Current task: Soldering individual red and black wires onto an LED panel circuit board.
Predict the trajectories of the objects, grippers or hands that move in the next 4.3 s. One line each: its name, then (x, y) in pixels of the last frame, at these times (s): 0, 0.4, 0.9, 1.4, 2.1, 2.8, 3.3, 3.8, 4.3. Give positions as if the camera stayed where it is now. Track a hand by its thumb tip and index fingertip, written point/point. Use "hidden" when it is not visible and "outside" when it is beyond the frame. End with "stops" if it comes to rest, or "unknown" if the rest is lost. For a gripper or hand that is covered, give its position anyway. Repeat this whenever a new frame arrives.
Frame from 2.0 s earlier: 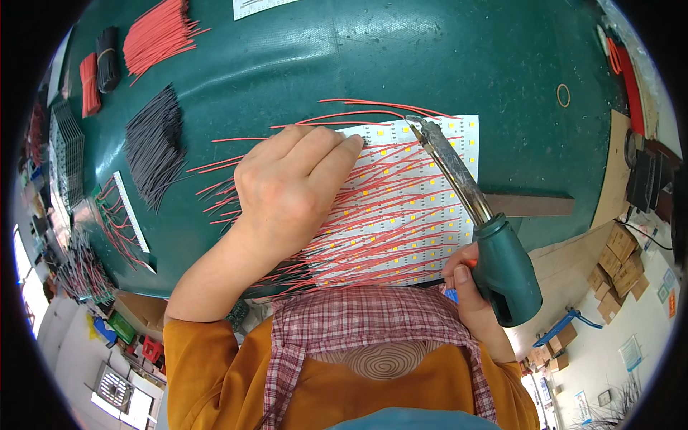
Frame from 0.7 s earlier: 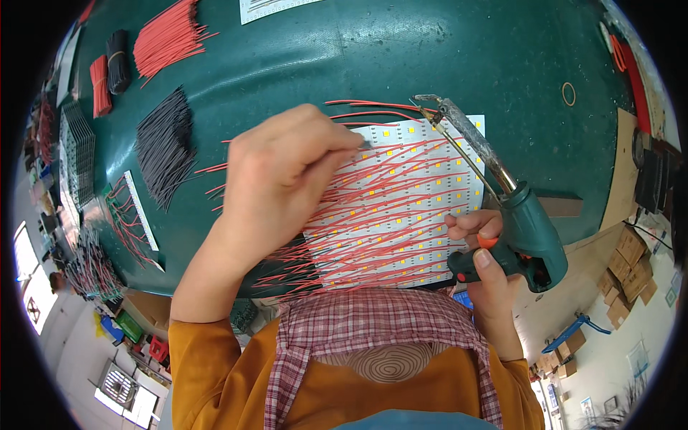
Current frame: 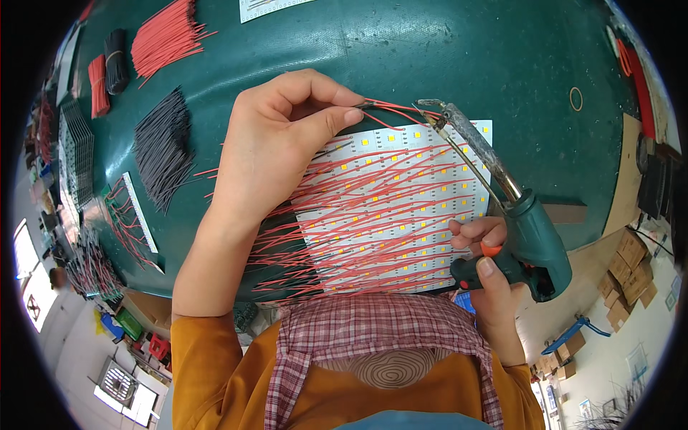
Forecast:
green soldering gun: (523, 213) (523, 209) (525, 207) (529, 212) (484, 230) (470, 232) (498, 221) (522, 210) (520, 218)
small bunch of black wires: (328, 105) (312, 96) (161, 12) outside (350, 115) (361, 111) (358, 109) (260, 42) (250, 35)
left hand: (353, 112)/(356, 105) (305, 101)/(310, 84) (163, 18)/(167, 14) (172, 5)/(170, 4) (348, 128)/(348, 123) (352, 125)/(345, 118) (354, 121)/(346, 114) (249, 44)/(250, 34) (241, 39)/(253, 42)
right hand: (476, 264)/(486, 239) (478, 259)/(485, 231) (484, 257)/(492, 228) (482, 260)/(493, 230) (442, 277)/(442, 253) (432, 275)/(448, 245) (455, 263)/(454, 247) (478, 254)/(481, 236) (476, 263)/(489, 233)

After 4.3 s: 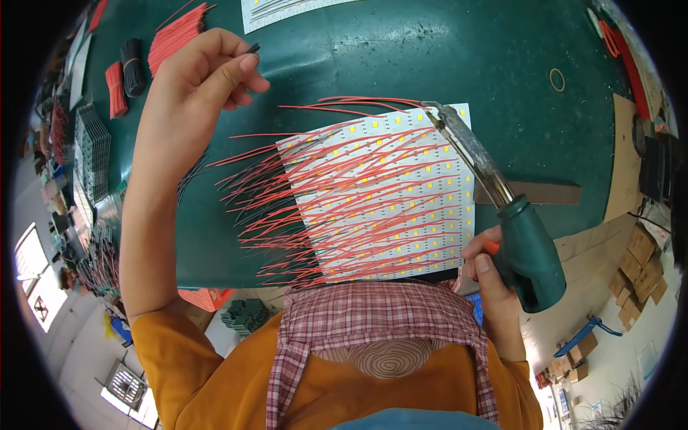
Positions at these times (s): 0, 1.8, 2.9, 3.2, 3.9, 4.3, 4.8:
green soldering gun: (515, 212) (470, 237) (476, 233) (476, 230) (491, 225) (467, 229) (462, 226)
small bunch of black wires: (252, 49) (368, 143) (367, 138) (359, 134) (245, 98) (324, 152) (331, 143)
left hand: (243, 53)/(254, 56) (348, 155)/(358, 136) (338, 154)/(352, 137) (335, 150)/(347, 138) (244, 111)/(244, 97) (324, 157)/(319, 151) (323, 149)/(321, 144)
right hand: (472, 258)/(485, 228) (448, 267)/(451, 249) (443, 274)/(451, 252) (438, 283)/(443, 251) (453, 272)/(452, 244) (434, 280)/(437, 257) (431, 281)/(431, 256)

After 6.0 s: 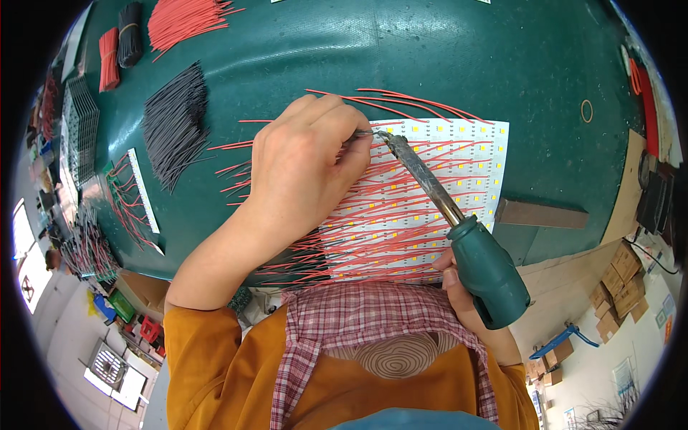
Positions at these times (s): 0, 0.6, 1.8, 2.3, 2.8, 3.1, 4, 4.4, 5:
green soldering gun: (466, 233) (468, 235) (500, 227) (485, 225) (475, 237) (471, 236) (497, 233) (487, 237) (483, 238)
small bunch of black wires: (360, 133) (357, 133) (272, 3) (385, 123) (399, 139) (399, 137) (420, 138) stops
left hand: (355, 139)/(355, 133) (354, 138)/(354, 133) (264, 35)/(267, 24) (361, 140)/(378, 127) (372, 149)/(391, 130) (371, 148)/(390, 130) (394, 153)/(412, 130) (400, 143)/(420, 130) (400, 147)/(418, 131)
right hand: (443, 269)/(445, 255) (434, 282)/(443, 251) (454, 264)/(456, 253) (445, 270)/(448, 251) (437, 282)/(456, 248) (448, 269)/(453, 249) (454, 279)/(460, 255) (467, 265)/(468, 252) (464, 261)/(466, 250)

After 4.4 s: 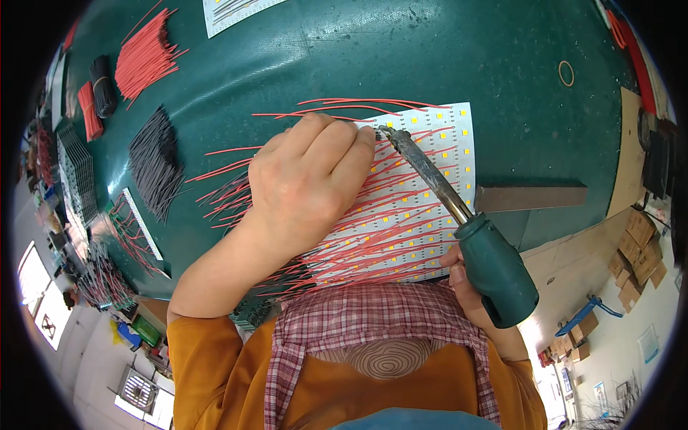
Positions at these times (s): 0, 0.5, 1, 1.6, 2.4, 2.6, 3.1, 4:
green soldering gun: (474, 230) (468, 232) (492, 226) (483, 229) (496, 225) (507, 227) (492, 229) (508, 227)
small bunch of black wires: (376, 135) (376, 138) (370, 139) (395, 132) (398, 133) (397, 124) (414, 127) (410, 123)
left hand: (351, 150)/(366, 133) (352, 153)/(366, 135) (345, 147)/(365, 130) (366, 144)/(385, 128) (367, 152)/(379, 133) (365, 147)/(384, 125) (388, 149)/(401, 129) (384, 140)/(401, 123)
right hand: (455, 262)/(455, 249) (450, 259)/(451, 247) (451, 268)/(452, 253) (443, 280)/(450, 254) (457, 267)/(457, 249) (462, 266)/(464, 251) (467, 258)/(466, 248) (469, 263)/(471, 250)

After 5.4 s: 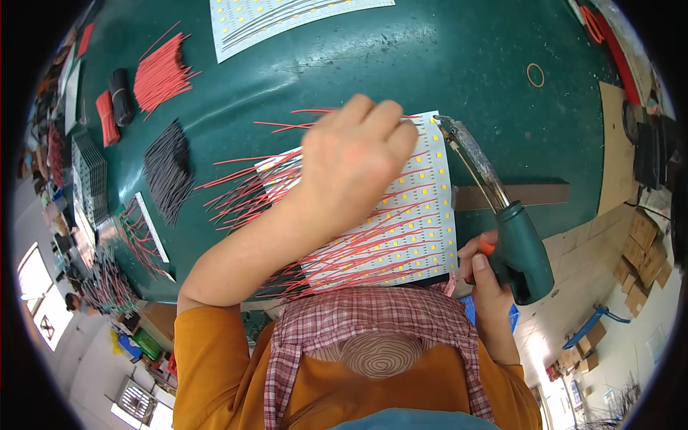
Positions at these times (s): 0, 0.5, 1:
green soldering gun: (511, 218) (516, 191) (513, 195)
left hand: (386, 148)/(389, 139) (317, 184)/(324, 177) (385, 187)/(402, 172)
right hand: (471, 258)/(481, 232) (477, 242)/(478, 210) (475, 249)/(475, 214)

